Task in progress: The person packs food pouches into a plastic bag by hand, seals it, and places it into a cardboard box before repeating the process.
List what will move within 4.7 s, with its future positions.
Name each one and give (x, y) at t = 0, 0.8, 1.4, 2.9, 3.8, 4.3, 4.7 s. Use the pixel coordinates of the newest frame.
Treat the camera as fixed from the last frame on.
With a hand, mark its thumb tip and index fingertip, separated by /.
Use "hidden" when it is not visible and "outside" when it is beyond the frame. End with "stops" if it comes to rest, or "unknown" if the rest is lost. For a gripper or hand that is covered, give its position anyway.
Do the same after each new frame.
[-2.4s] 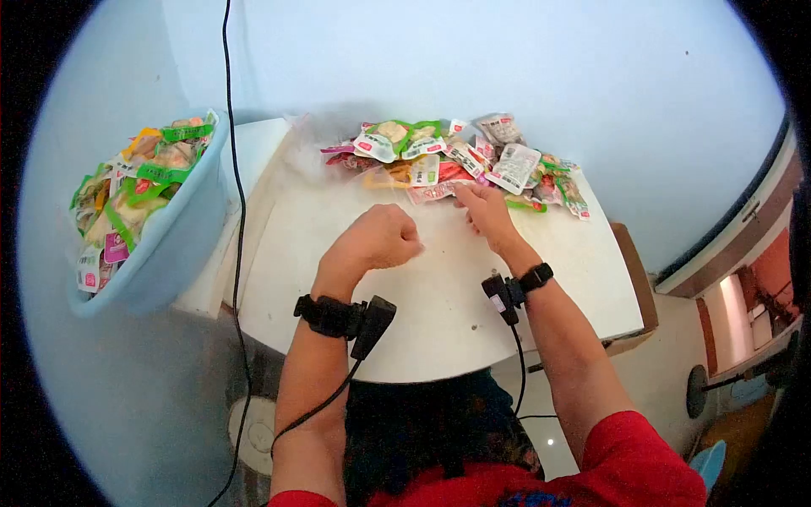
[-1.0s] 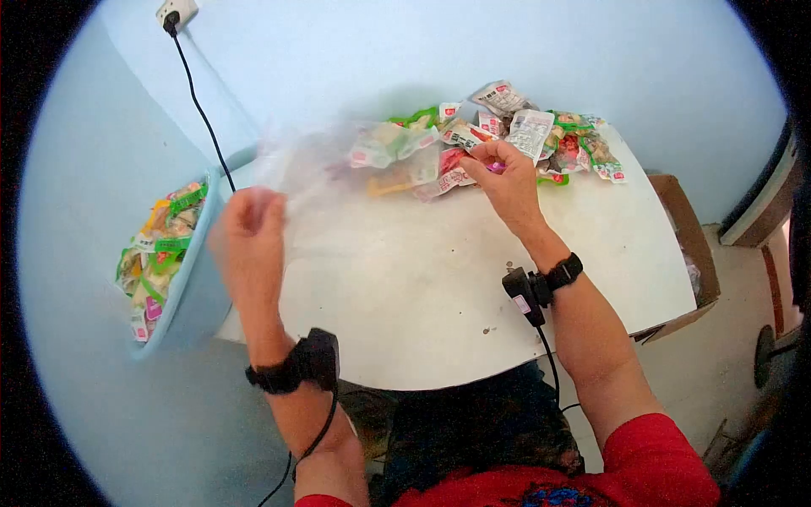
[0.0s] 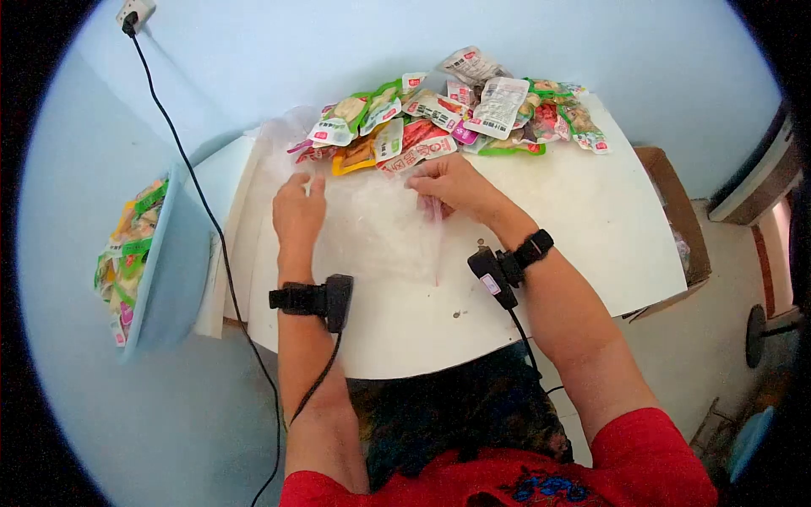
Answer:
clear zip plastic bag: (378, 226) (376, 234) (364, 219) (335, 214) (312, 203) (321, 197) (323, 199)
left hand: (320, 175)/(307, 181) (309, 182)/(319, 192) (288, 180)/(297, 191) (402, 214)/(387, 222) (375, 186)/(365, 198) (395, 212)/(397, 189) (378, 214)/(387, 186)
right hand: (411, 185)/(413, 194) (407, 176)/(406, 187) (425, 152)/(422, 167) (403, 176)/(413, 185) (391, 202)/(383, 192) (411, 200)/(380, 178) (422, 184)/(397, 177)

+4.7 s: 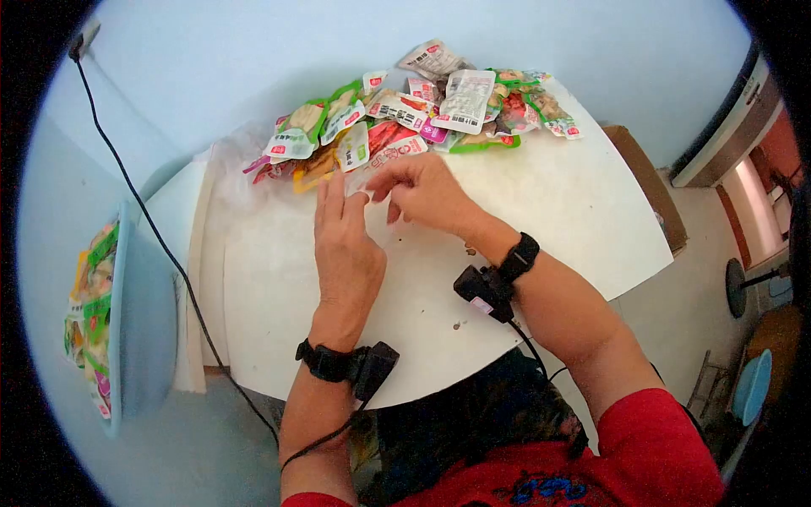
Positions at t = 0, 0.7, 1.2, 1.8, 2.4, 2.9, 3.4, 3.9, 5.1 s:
clear zip plastic bag: (291, 222) (289, 228) (287, 235) (294, 238) (293, 239) (294, 235) (300, 238) stops
white and purple food pouch: (465, 100) (460, 97) (453, 162) (453, 234) (435, 210) (429, 195) (345, 218) (342, 238) (298, 262)
left hand: (355, 230)/(361, 198) (351, 230)/(347, 187) (350, 219)/(342, 189) (353, 225)/(351, 187) (372, 217)/(346, 179) (367, 227)/(342, 178) (397, 246)/(366, 181) (410, 249)/(384, 186) (364, 225)/(357, 185)
right hand: (398, 191)/(370, 186) (469, 135)/(459, 112) (454, 136)/(435, 126) (481, 248)/(502, 207) (459, 193)/(455, 178) (461, 181)/(456, 166) (377, 214)/(369, 196) (374, 234)/(373, 205) (495, 176)/(487, 160)

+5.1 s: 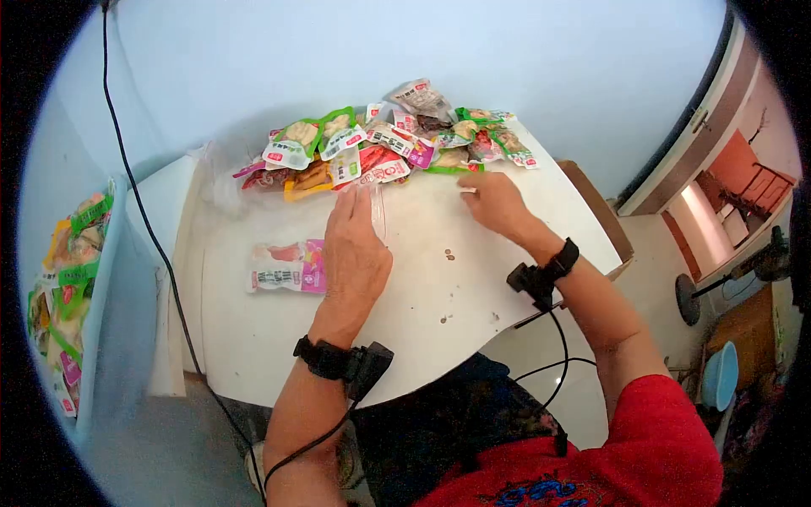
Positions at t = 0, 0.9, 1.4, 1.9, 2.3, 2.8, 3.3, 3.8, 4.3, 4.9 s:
clear zip plastic bag: (304, 241) (309, 242) (307, 241) (307, 244) (305, 245) (302, 247) (298, 244) (288, 246) (287, 242) (293, 250)
green pouch of round pale snacks: (512, 146) (512, 146) (506, 140) (522, 141) (517, 192) (522, 206) (425, 224) (317, 228) (293, 220) (291, 225)
left hand: (365, 227)/(363, 191) (364, 236)/(366, 197) (363, 237)/(367, 197) (363, 236)/(365, 198) (361, 235)/(365, 197) (367, 241)/(370, 203) (374, 231)/(365, 194) (370, 226)/(359, 182) (359, 225)/(348, 177) (360, 222)/(350, 180)
right hand: (469, 196)/(463, 183) (477, 187)/(476, 186) (516, 146)/(519, 144) (522, 159)/(533, 158) (559, 201)/(547, 198) (530, 222)/(544, 215) (429, 227)/(435, 206) (370, 230)/(356, 207) (338, 207)/(330, 200) (340, 223)/(334, 209)

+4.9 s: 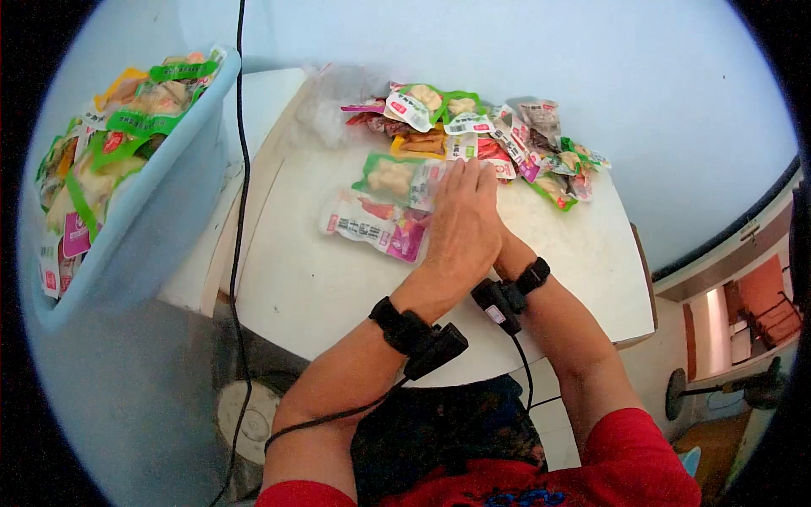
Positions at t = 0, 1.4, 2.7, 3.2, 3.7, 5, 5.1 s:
clear zip plastic bag: (399, 205) (428, 210) (415, 215) (406, 212) (405, 213) (418, 210) (415, 208)
green pouch of pale slices: (554, 191) (554, 191) (561, 262) (566, 257) (523, 247) (380, 217) (373, 217)
left hand: (480, 206)/(486, 164) (487, 223)/(512, 195) (482, 229)/(495, 213) (483, 220)/(488, 207) (501, 214)/(491, 213) (497, 207)/(495, 206) (496, 206)/(493, 209)
right hand: (456, 199)/(452, 183) (583, 210)/(578, 215) (563, 270)/(584, 254) (575, 265)/(582, 251) (528, 240)/(516, 216) (442, 227)/(448, 222) (432, 225)/(439, 221)

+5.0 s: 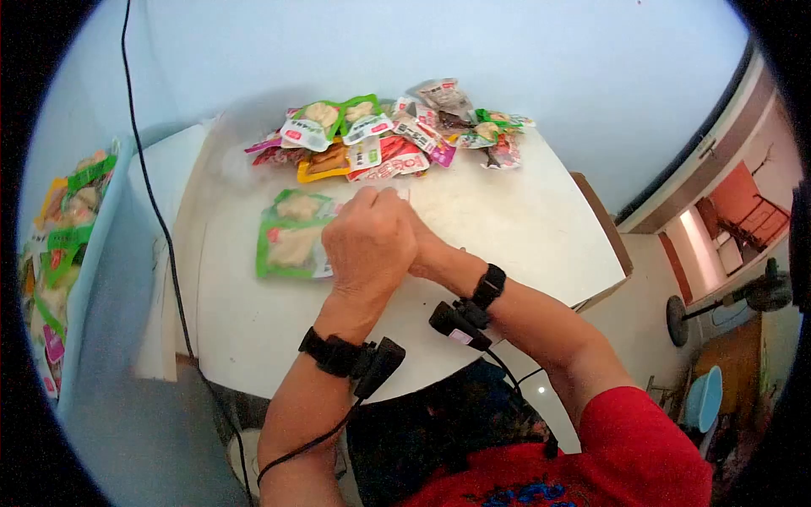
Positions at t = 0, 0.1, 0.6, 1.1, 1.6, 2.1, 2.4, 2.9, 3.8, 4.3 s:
red and white food pouch: (504, 152) (504, 152) (504, 152) (504, 152) (505, 153) (556, 163) (508, 199) (425, 217) (301, 203) (303, 199)
right hand: (355, 241)/(361, 234) (347, 241)/(355, 234) (345, 241)/(350, 232) (487, 171)/(479, 176) (515, 151)/(509, 161) (584, 165)/(579, 168) (563, 191)/(554, 198) (452, 199)/(442, 208) (358, 203)/(358, 207) (407, 169)/(419, 170)

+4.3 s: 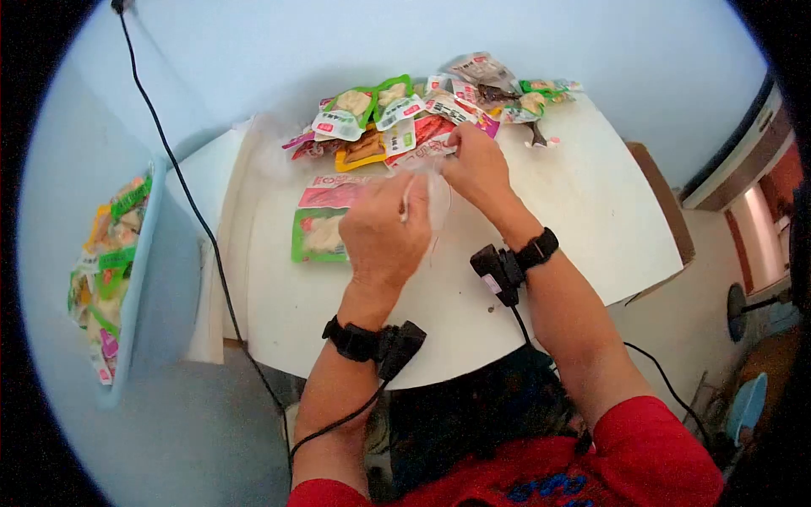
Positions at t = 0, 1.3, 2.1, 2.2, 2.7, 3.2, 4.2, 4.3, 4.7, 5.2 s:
clear zip plastic bag: (345, 215) (361, 231) (533, 480) (529, 471) (543, 447) (550, 442) (561, 446) (565, 447) (568, 450) (578, 431)
red and white food pouch: (333, 193) (376, 215) outside (583, 499) (586, 464) (596, 460) hidden hidden hidden hidden
left hand: (416, 183)/(410, 182) (359, 292)/(354, 293) (435, 500)/(430, 496) (455, 491)/(452, 487) (471, 460)/(474, 451) (511, 447)/(518, 428) (499, 461)/(500, 462) (505, 462)/(504, 461) (552, 466)/(551, 447) (558, 446)/(558, 445)
right hand: (441, 152)/(455, 151) (430, 192)/(419, 177) (604, 424)/(601, 417) (597, 430)/(595, 426) (598, 413)/(598, 412) (596, 417)/(597, 415) (606, 426)/(603, 424) (608, 428)/(607, 425) (605, 424)/(604, 423) (575, 441)/(567, 405)

